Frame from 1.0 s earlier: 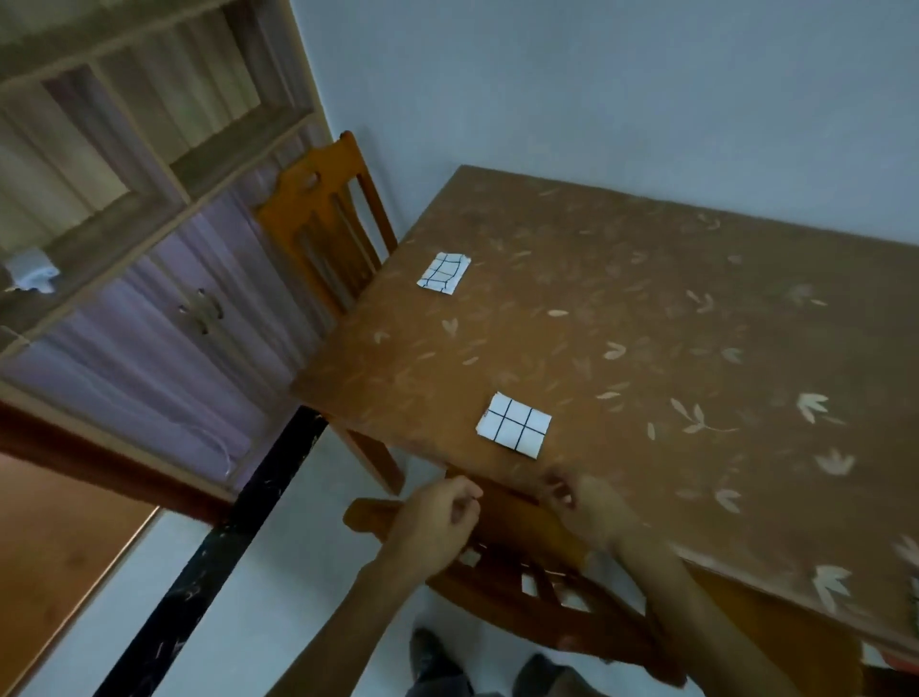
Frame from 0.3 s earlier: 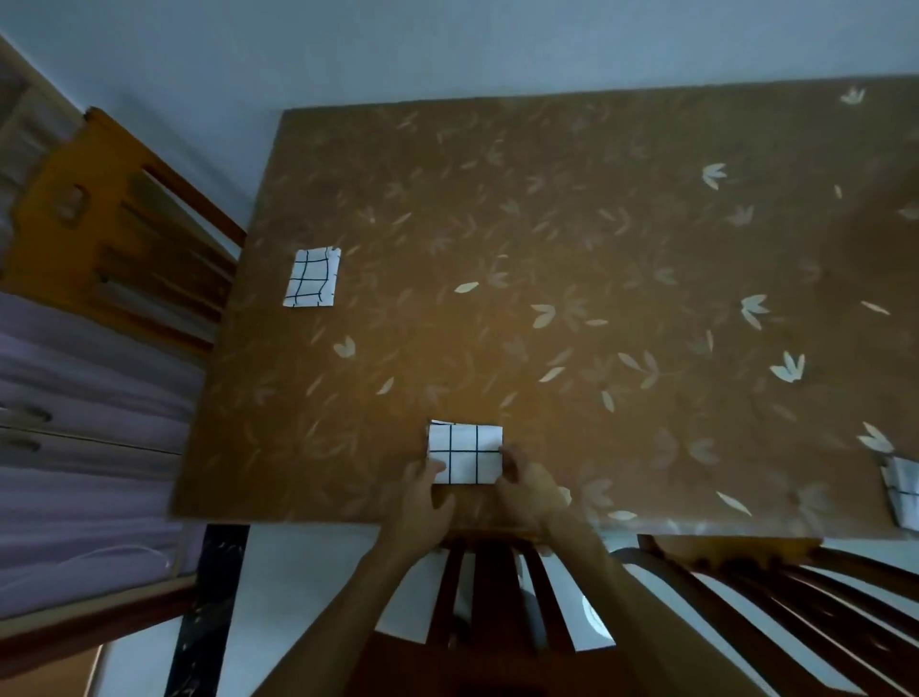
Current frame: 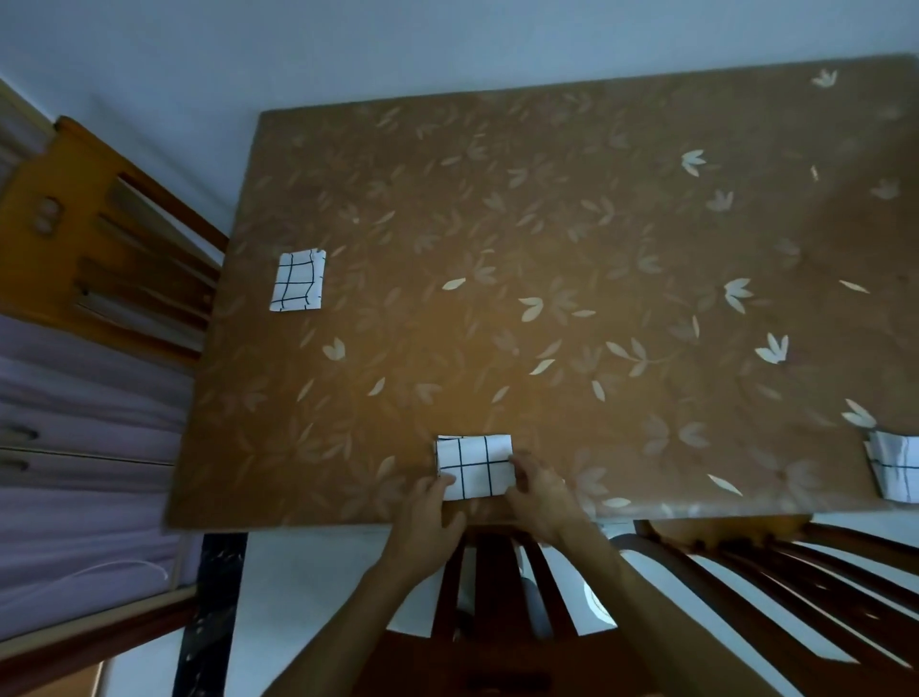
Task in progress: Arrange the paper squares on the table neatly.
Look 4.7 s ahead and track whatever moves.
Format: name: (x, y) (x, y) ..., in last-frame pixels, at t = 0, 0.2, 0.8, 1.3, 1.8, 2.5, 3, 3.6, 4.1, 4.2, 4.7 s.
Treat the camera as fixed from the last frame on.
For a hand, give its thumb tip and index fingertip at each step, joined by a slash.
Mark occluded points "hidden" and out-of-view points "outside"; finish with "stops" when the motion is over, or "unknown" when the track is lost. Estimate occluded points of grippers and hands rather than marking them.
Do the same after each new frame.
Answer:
folded white grid-patterned square: (475, 466) (490, 482) (494, 486) (492, 488) (493, 486) (504, 486) (504, 486) (504, 486) (504, 486) (504, 486) hidden
left hand: (460, 510)/(454, 475) (474, 528)/(474, 492) (475, 485)/(481, 454) (466, 465)/(448, 457) (474, 529)/(487, 484) (358, 486)/(362, 488) (116, 494)/(130, 498) (81, 455)/(91, 463) (200, 331)/(210, 335) (231, 323)/(240, 320) (268, 290)/(271, 277)
right hand: (512, 491)/(510, 459) (535, 508)/(529, 474) (527, 489)/(508, 459) (539, 526)/(517, 471) (517, 547)/(518, 480) (429, 490)/(429, 467) (194, 506)/(206, 480) (152, 441)/(164, 425) (251, 326)/(256, 320) (271, 315)/(276, 308) (282, 287)/(295, 276)

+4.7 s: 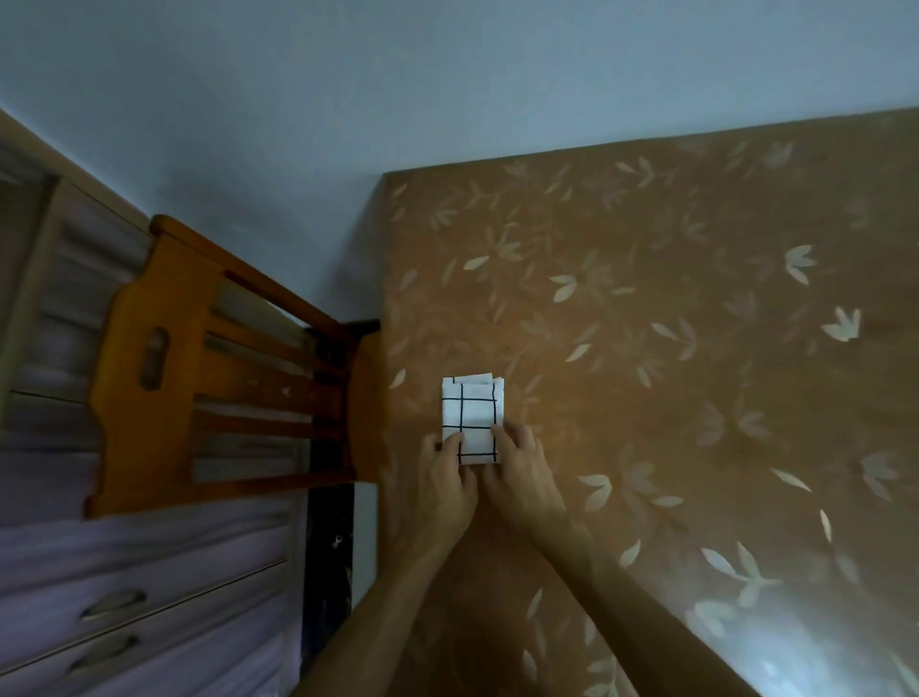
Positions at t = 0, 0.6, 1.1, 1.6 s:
folded white grid-patterned square: (472, 418) (443, 401) (434, 397) (432, 400)
left hand: (469, 464)/(460, 434) (461, 382)/(441, 376) (429, 390)/(423, 358) (442, 423)/(432, 382)
right hand: (486, 457)/(489, 429) (462, 438)/(456, 405) (451, 442)/(452, 416) (448, 408)/(456, 373)

